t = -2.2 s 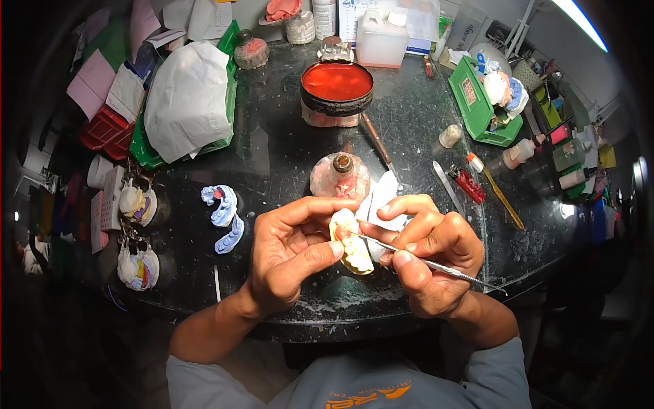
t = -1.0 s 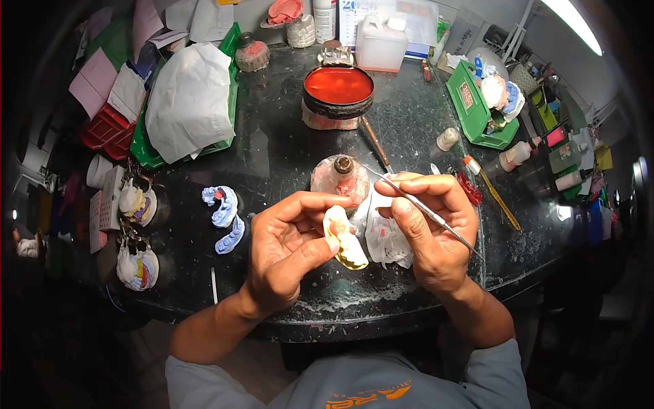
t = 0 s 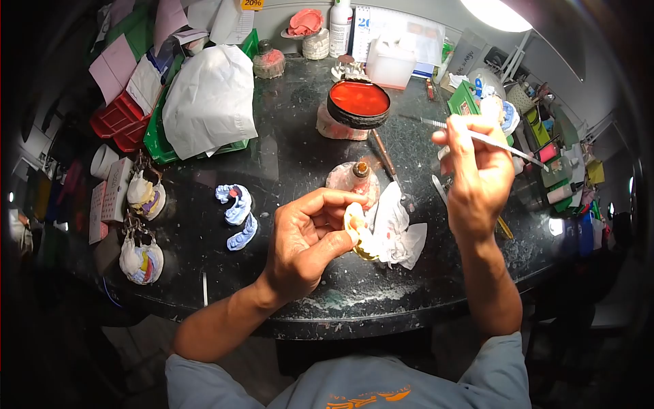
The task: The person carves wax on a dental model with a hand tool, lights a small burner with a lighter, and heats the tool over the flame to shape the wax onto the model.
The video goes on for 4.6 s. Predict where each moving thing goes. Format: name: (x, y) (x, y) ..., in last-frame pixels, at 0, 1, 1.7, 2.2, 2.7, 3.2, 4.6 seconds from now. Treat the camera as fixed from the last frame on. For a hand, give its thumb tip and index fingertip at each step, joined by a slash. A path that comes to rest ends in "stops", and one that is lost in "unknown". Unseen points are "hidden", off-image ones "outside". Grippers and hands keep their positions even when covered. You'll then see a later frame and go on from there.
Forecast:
yellow dental model: (360, 232) (367, 237) (367, 237) (367, 238) (362, 238) (365, 237) (344, 236)
metal wax carving tool: (476, 136) (439, 238) (437, 239) (440, 237) (440, 238) (443, 238) (434, 257)
left hand: (350, 240)/(364, 203) (352, 240)/(367, 207) (352, 241)/(364, 209) (352, 240)/(369, 208) (344, 232)/(372, 210) (348, 235)/(369, 207) (332, 215)/(378, 213)
right hand: (450, 126)/(449, 129) (425, 234)/(429, 229) (424, 236)/(428, 231) (429, 232)/(431, 227) (423, 231)/(430, 229) (430, 232)/(433, 229) (408, 247)/(424, 243)

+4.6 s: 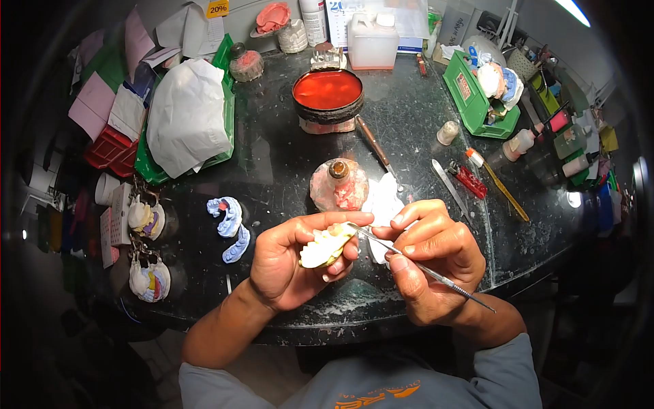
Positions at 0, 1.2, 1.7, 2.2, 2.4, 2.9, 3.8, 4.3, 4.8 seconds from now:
yellow dental model: (326, 245) (340, 248) (348, 252) (349, 253) (349, 253) (348, 253) (348, 255) (347, 256) (337, 257)
metal wax carving tool: (423, 268) (421, 276) (416, 278) (414, 280) (414, 279) (413, 279) (414, 280) (416, 279) (417, 229)
left hand: (308, 225)/(364, 214) (319, 236)/(354, 213) (327, 243)/(354, 216) (328, 244)/(355, 215) (328, 244)/(354, 216) (329, 244)/(356, 215) (328, 244)/(356, 217) (326, 247)/(357, 218) (316, 238)/(357, 225)
right hand: (393, 256)/(409, 253) (392, 264)/(407, 260) (392, 266)/(404, 264) (386, 267)/(402, 266) (387, 267)/(402, 267) (388, 265)/(404, 267) (389, 267)/(405, 268) (391, 264)/(407, 266) (393, 226)/(401, 207)

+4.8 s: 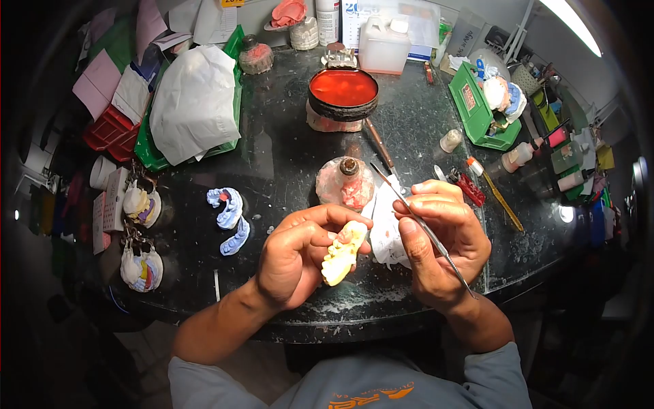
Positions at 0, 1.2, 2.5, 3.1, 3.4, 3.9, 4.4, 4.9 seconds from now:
yellow dental model: (343, 253) (322, 238) (327, 248) (327, 249) (328, 248) (346, 243) (358, 231) (358, 231)
metal wax carving tool: (425, 228) (450, 89) (409, 272) (410, 271) (409, 271) (416, 258) (423, 251) (423, 254)
left hand: (324, 233)/(364, 222) (315, 220)/(352, 217) (319, 227)/(349, 220) (322, 226)/(350, 220) (321, 225)/(351, 218) (329, 226)/(356, 202) (336, 228)/(348, 188) (337, 229)/(351, 190)
right hand: (402, 225)/(412, 206) (402, 89)/(407, 89) (384, 262)/(400, 259) (384, 262)/(401, 259) (385, 262)/(401, 259) (399, 255)/(417, 242) (412, 245)/(426, 236) (410, 244)/(425, 238)

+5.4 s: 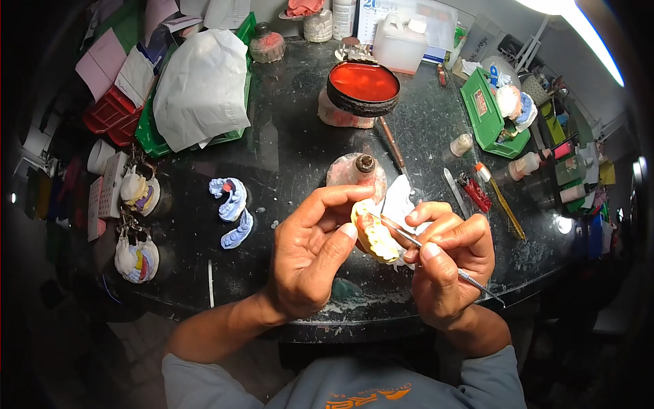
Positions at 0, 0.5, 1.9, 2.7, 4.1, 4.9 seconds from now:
yellow dental model: (374, 232) (374, 232) (375, 233) (373, 233) (328, 235) (357, 234)
metal wax carving tool: (440, 259) (441, 262) (442, 261) (444, 265) (420, 217) (421, 271)
right hand: (427, 247)/(442, 243) (429, 249)/(445, 245) (432, 250)/(445, 244) (434, 256)/(449, 249) (400, 223)/(405, 194) (396, 261)/(418, 260)

